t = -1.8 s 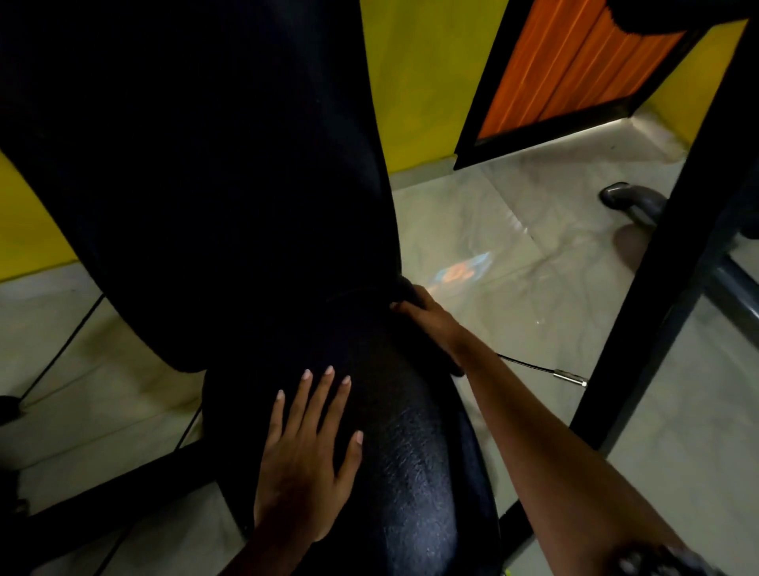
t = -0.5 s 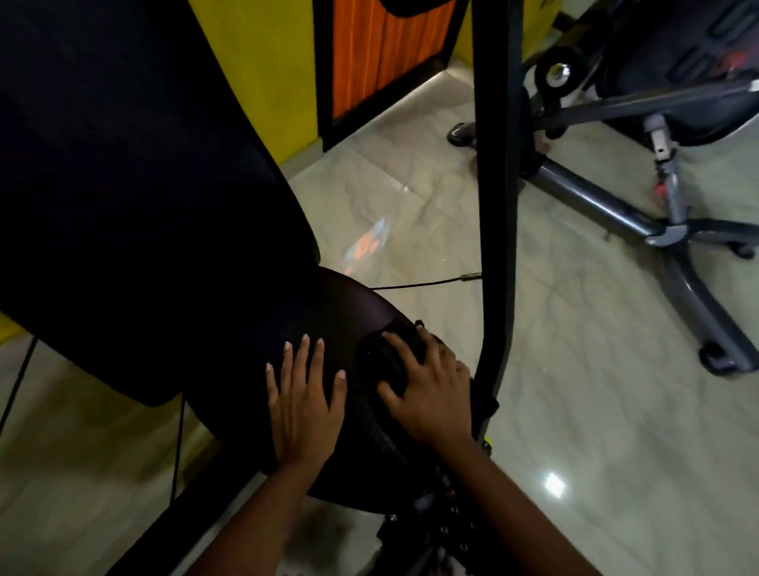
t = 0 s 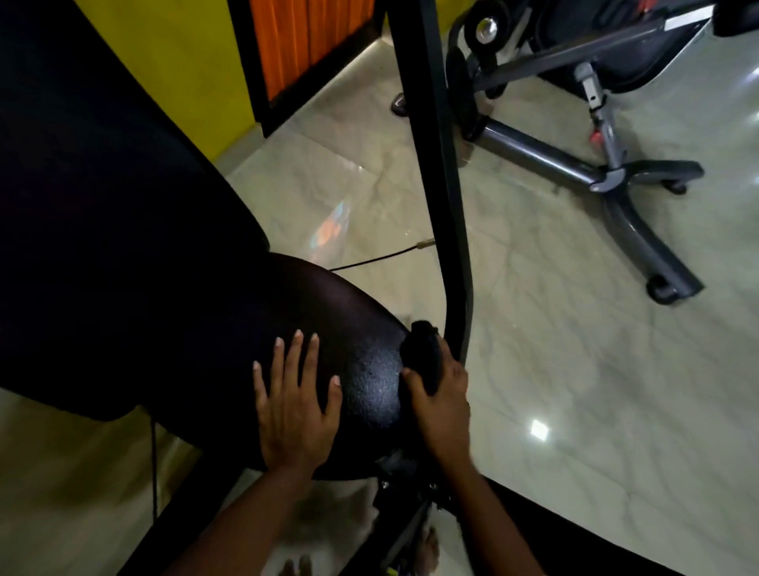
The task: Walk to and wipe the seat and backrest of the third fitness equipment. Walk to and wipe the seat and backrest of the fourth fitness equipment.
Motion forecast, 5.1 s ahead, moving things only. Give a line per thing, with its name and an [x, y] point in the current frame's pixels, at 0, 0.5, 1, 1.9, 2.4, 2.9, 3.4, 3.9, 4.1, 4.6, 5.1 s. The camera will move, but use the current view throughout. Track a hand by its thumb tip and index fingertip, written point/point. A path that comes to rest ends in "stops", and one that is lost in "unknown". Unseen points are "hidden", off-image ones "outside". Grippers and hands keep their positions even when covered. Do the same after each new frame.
black towel: [420, 359] [402, 336] [394, 395] [138, 388] [249, 275] [269, 397] outside hidden hidden hidden hidden
left hand: [331, 377]/[310, 341] [327, 374]/[308, 340] [280, 478]/[245, 470] [164, 429]/[187, 421] [165, 424]/[177, 425] [165, 445]/[163, 445] outside unknown
right hand: [405, 372]/[430, 332] [387, 350]/[401, 311] [371, 484]/[320, 442] [134, 412]/[111, 384] [230, 295]/[214, 261] [249, 434]/[215, 398] outside unknown

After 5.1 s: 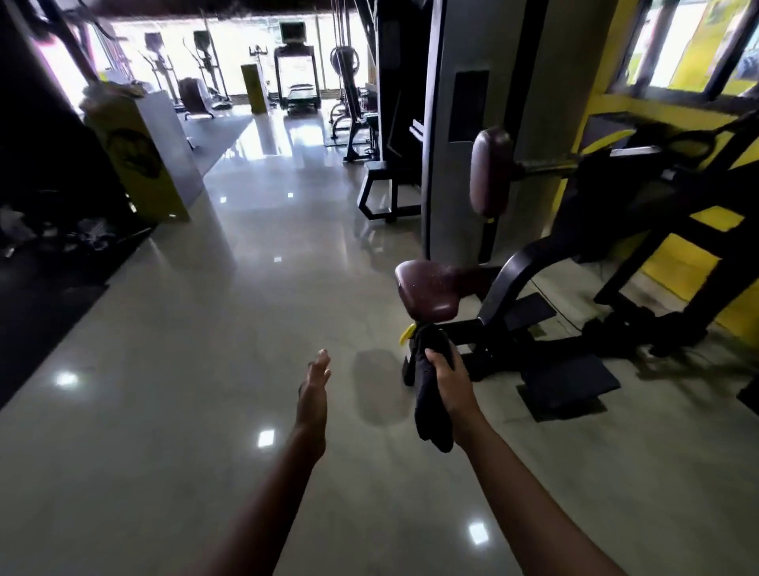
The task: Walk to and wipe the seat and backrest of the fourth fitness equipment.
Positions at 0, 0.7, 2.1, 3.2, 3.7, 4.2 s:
black towel: [432, 387] [371, 236] [451, 203] [489, 183] [480, 174] [468, 134]
left hand: [322, 350]/[326, 341] [313, 198]/[322, 197] [477, 139]/[495, 143] [470, 129]/[497, 135] [467, 128]/[495, 134] [462, 118]/[497, 137]
right hand: [421, 346]/[423, 331] [373, 215]/[381, 212] [451, 195]/[454, 211] [487, 174]/[494, 189] [478, 159]/[489, 181] [475, 120]/[489, 115]

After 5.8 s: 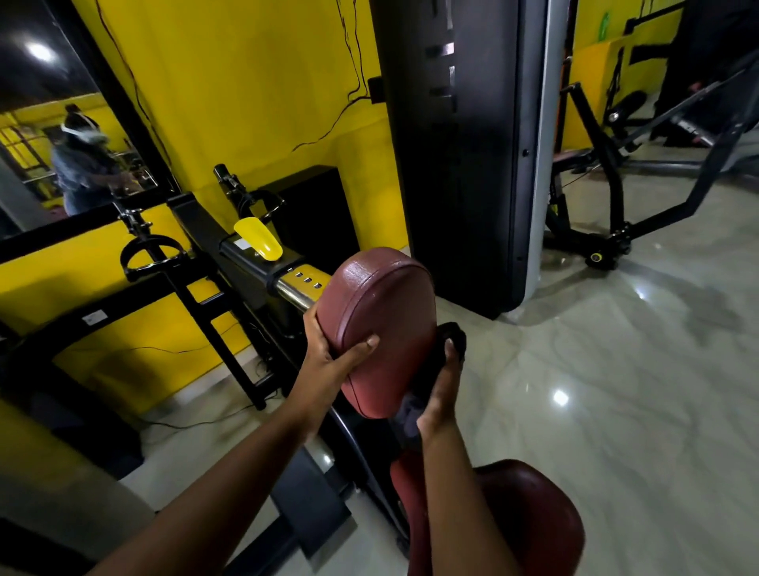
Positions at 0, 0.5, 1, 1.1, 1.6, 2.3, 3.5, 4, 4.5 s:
black towel: hidden hidden [297, 439] [291, 408] [327, 352] [348, 396] [337, 480] [380, 384] [410, 318]
left hand: [380, 341]/[338, 291] [355, 369]/[318, 319] [265, 377]/[277, 366] [257, 353]/[256, 343] [299, 298]/[296, 307] [314, 366]/[321, 365] [282, 431]/[337, 403] unknown

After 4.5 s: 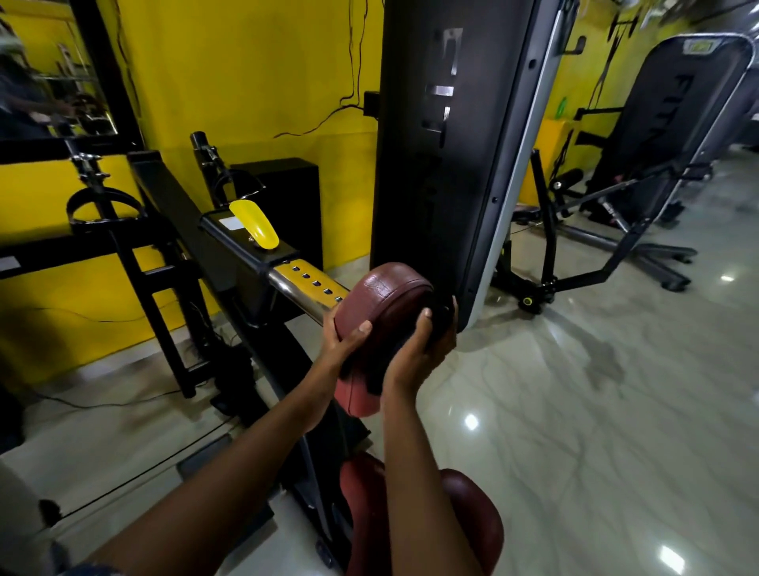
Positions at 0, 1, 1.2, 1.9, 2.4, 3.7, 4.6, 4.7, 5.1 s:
black towel: [413, 330] [409, 548] [429, 563] outside outside [350, 473] [418, 472] [430, 476] [476, 495]
left hand: [376, 328]/[359, 294] [334, 528]/[338, 516] [342, 570]/[338, 562] outside outside [367, 520]/[352, 527] [373, 518]/[354, 524] stops
right hand: [422, 309]/[449, 300] [401, 497]/[404, 481] [403, 519]/[404, 507] outside outside [335, 500]/[324, 482] [397, 468]/[401, 460] [412, 472]/[416, 463] [467, 480]/[475, 474]

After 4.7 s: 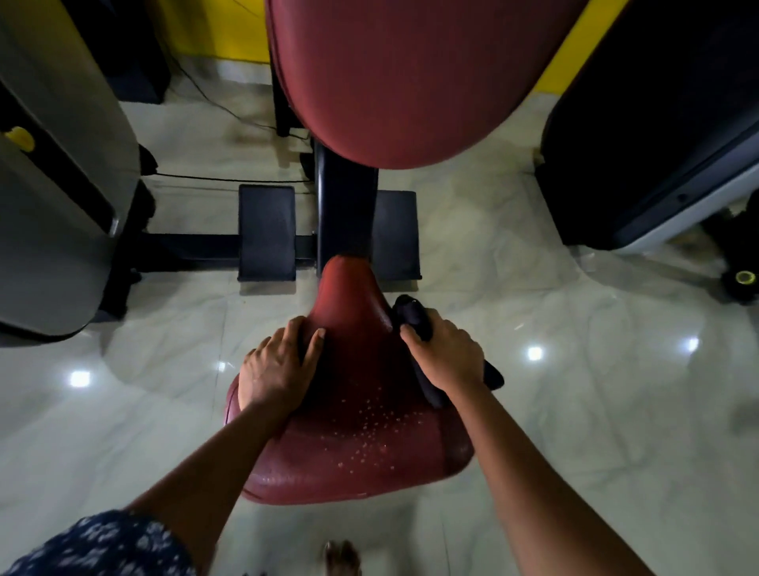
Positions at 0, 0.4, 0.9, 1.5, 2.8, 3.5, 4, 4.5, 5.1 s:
black towel: [427, 347] [468, 409] [377, 485] [336, 402] [379, 322] [468, 382] [403, 485] [277, 453] [287, 372]
left hand: [321, 333]/[305, 323] [321, 334]/[305, 324] [310, 337]/[305, 319] [280, 337]/[290, 334] [318, 333]/[312, 325] [324, 334]/[309, 321] [319, 334]/[307, 322] [243, 339]/[263, 344] [221, 353]/[251, 371]
right hand: [406, 325]/[422, 322] [469, 386]/[488, 389] [403, 472]/[420, 506] [285, 391]/[332, 358] [352, 303]/[387, 280] [472, 367]/[479, 364] [408, 480]/[432, 511] [228, 422]/[287, 403] [244, 401]/[257, 351]

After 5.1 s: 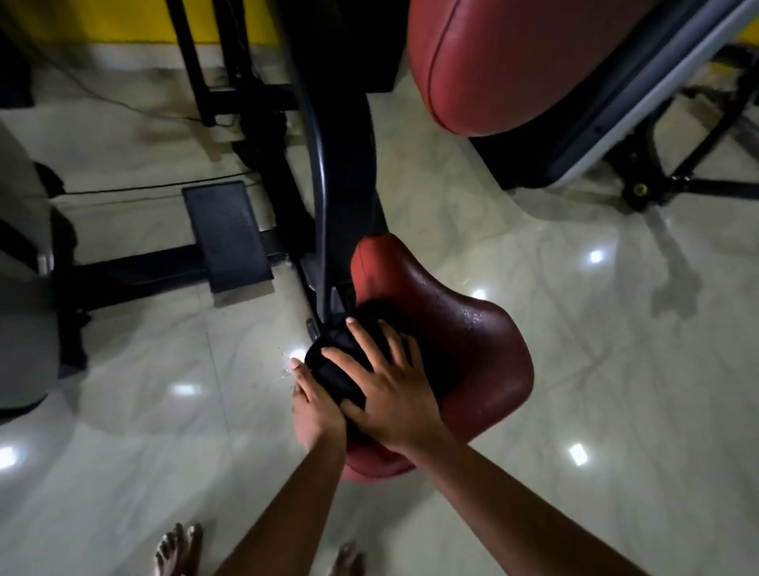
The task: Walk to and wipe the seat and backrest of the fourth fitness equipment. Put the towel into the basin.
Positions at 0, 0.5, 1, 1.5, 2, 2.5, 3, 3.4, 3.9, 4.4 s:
black towel: [368, 356] [366, 318] [416, 264] [488, 316] [395, 470] outside outside outside outside outside
left hand: [292, 358]/[309, 371] [305, 347]/[311, 351] [376, 317]/[351, 317] [374, 316]/[350, 324] [319, 445]/[312, 413] outside/[582, 548] outside outside outside outside
right hand: [337, 395]/[328, 346] [345, 350]/[334, 319] [396, 270]/[405, 233] [461, 322]/[479, 300] [388, 471]/[396, 408] outside outside outside outside outside

